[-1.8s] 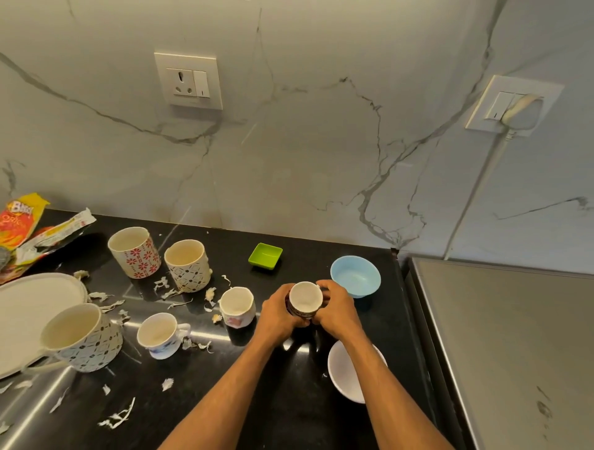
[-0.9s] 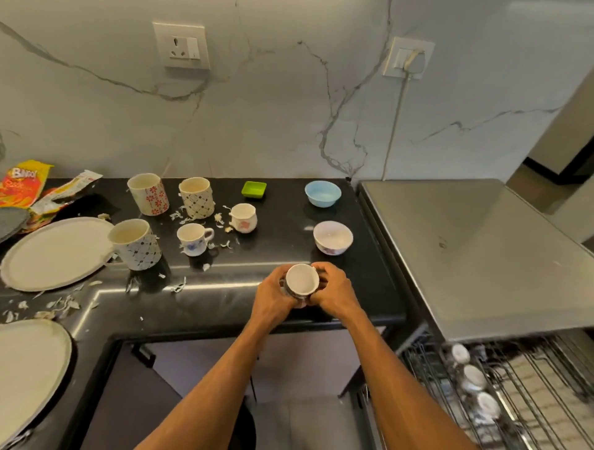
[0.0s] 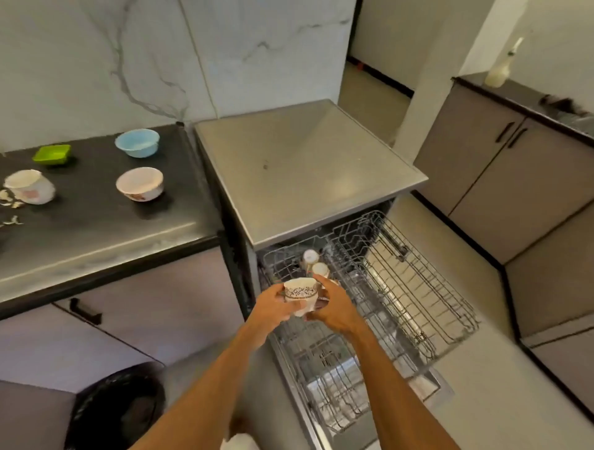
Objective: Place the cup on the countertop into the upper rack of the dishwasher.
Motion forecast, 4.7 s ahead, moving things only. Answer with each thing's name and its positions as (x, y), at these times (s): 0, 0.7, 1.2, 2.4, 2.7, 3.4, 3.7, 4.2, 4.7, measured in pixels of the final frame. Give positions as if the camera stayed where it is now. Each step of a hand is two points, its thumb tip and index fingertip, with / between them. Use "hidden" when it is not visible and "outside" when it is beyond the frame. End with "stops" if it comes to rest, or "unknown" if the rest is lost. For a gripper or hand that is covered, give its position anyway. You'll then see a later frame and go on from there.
small white cup with dark patterned rim: (301, 294) (340, 306) (345, 307) stops
left hand: (306, 304)/(295, 289) (339, 305)/(336, 309) (349, 308)/(348, 303) (318, 292)/(313, 276) (241, 280)/(231, 261) (13, 301)/outside (10, 279)/outside (37, 209)/outside (36, 199)/(17, 178)
right hand: (300, 319)/(306, 280) (343, 310)/(342, 297) (351, 310)/(353, 308) (327, 293)/(321, 288) (248, 276)/(240, 267) (39, 274)/(31, 264) (22, 256)/(15, 246) (46, 200)/(38, 180) (33, 197)/(34, 175)

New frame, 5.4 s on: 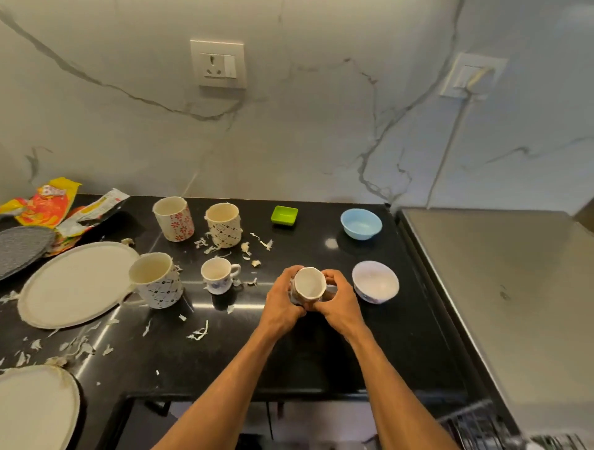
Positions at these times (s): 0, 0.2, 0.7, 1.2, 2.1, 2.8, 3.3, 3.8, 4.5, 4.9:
small white cup with pink flower: (309, 286) (333, 307) (458, 414) outside outside outside outside outside stops
left hand: (305, 315)/(307, 274) (339, 337)/(333, 294) outside/(465, 407) outside outside outside outside outside outside outside
right hand: (306, 305)/(319, 276) (331, 328)/(345, 296) outside/(478, 413) outside outside outside outside outside outside outside

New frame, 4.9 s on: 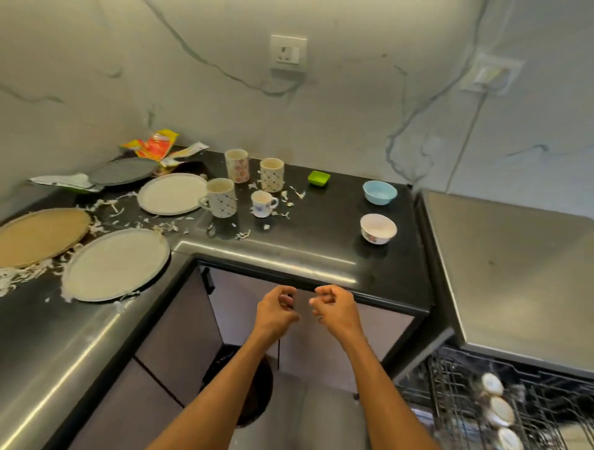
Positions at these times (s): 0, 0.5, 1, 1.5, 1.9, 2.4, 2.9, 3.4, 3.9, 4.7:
small white teacup with blue flower: (263, 204) (263, 204) (263, 204) (261, 201) (271, 196) (321, 240) (437, 349) outside outside outside
left hand: (298, 317)/(296, 293) (266, 256)/(256, 234) (266, 214)/(250, 194) (270, 206)/(259, 191) (279, 204)/(268, 184) (330, 252)/(322, 230) (450, 372)/(444, 340) outside outside outside
right hand: (312, 302)/(313, 292) (275, 241)/(280, 230) (278, 208)/(281, 194) (273, 201)/(270, 198) (285, 200)/(281, 194) (334, 251)/(333, 245) (458, 367)/(453, 355) outside outside outside

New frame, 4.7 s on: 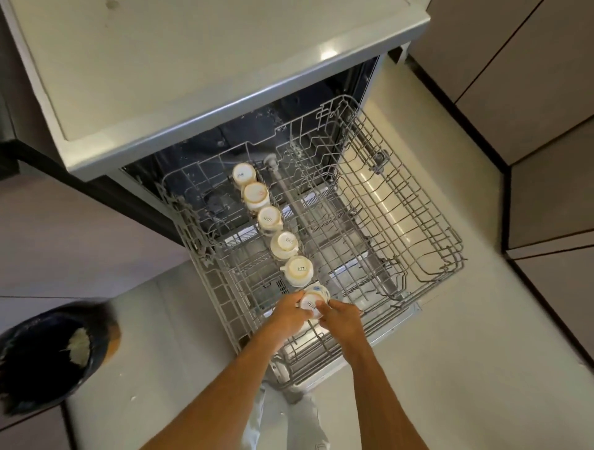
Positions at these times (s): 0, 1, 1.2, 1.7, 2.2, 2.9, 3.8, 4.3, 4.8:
left hand: (312, 312)/(315, 297) (305, 316)/(303, 285) (295, 314)/(290, 283) (123, 309)/(110, 280) outside outside outside outside outside
right hand: (313, 298)/(317, 303) (322, 312)/(318, 302) (313, 304)/(308, 302) (134, 289)/(131, 298) outside outside outside outside outside

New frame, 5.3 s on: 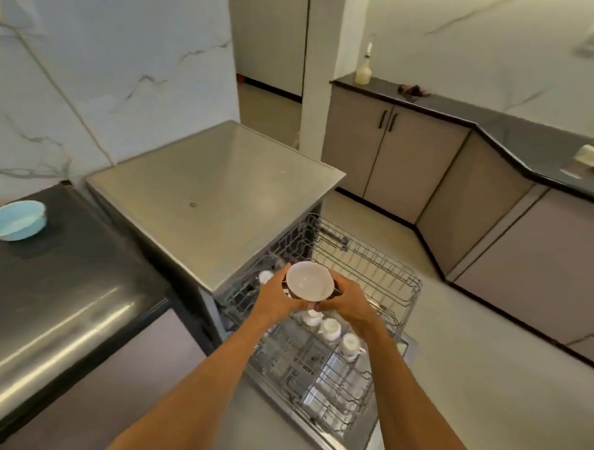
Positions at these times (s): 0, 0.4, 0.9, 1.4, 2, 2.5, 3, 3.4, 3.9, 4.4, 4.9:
white bowl with floral print: (309, 282) (367, 284) (382, 283) (384, 291) (381, 297) stops
left hand: (317, 305)/(302, 265) (377, 294)/(354, 274) (374, 268)/(375, 277) (378, 281)/(378, 278) (376, 294)/(375, 284) (366, 289)/(365, 280) (335, 266)/(335, 258) (243, 245)/(241, 235) (68, 272)/(66, 261) (4, 257)/outside (18, 242)/outside
right hand: (311, 311)/(316, 275) (372, 301)/(375, 285) (385, 279)/(383, 280) (395, 285)/(386, 296) (381, 305)/(382, 304) (376, 297)/(378, 296) (343, 269)/(342, 266) (258, 242)/(260, 237) (102, 260)/(106, 251) (43, 238)/(38, 220) (45, 229)/(51, 191)

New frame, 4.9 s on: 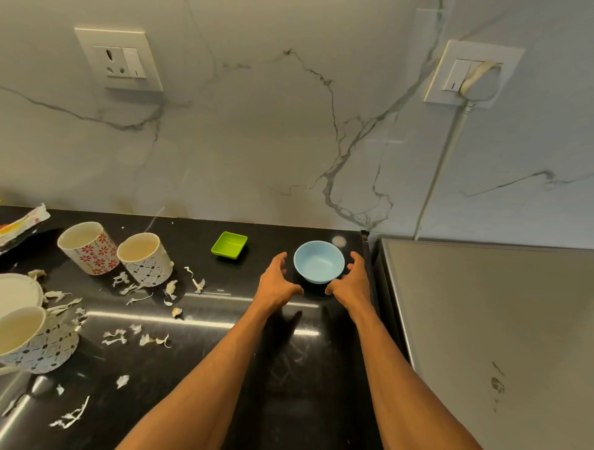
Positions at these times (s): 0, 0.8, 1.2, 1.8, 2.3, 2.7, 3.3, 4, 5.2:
light blue bowl: (318, 262) (316, 265) (316, 291) (386, 418) outside outside outside outside outside
left hand: (304, 293)/(284, 253) (313, 292)/(296, 253) (320, 325)/(297, 275) outside/(369, 387) outside outside outside outside outside
right hand: (328, 291)/(353, 252) (321, 291)/(337, 253) (321, 329)/(339, 282) outside/(414, 417) outside outside outside outside outside

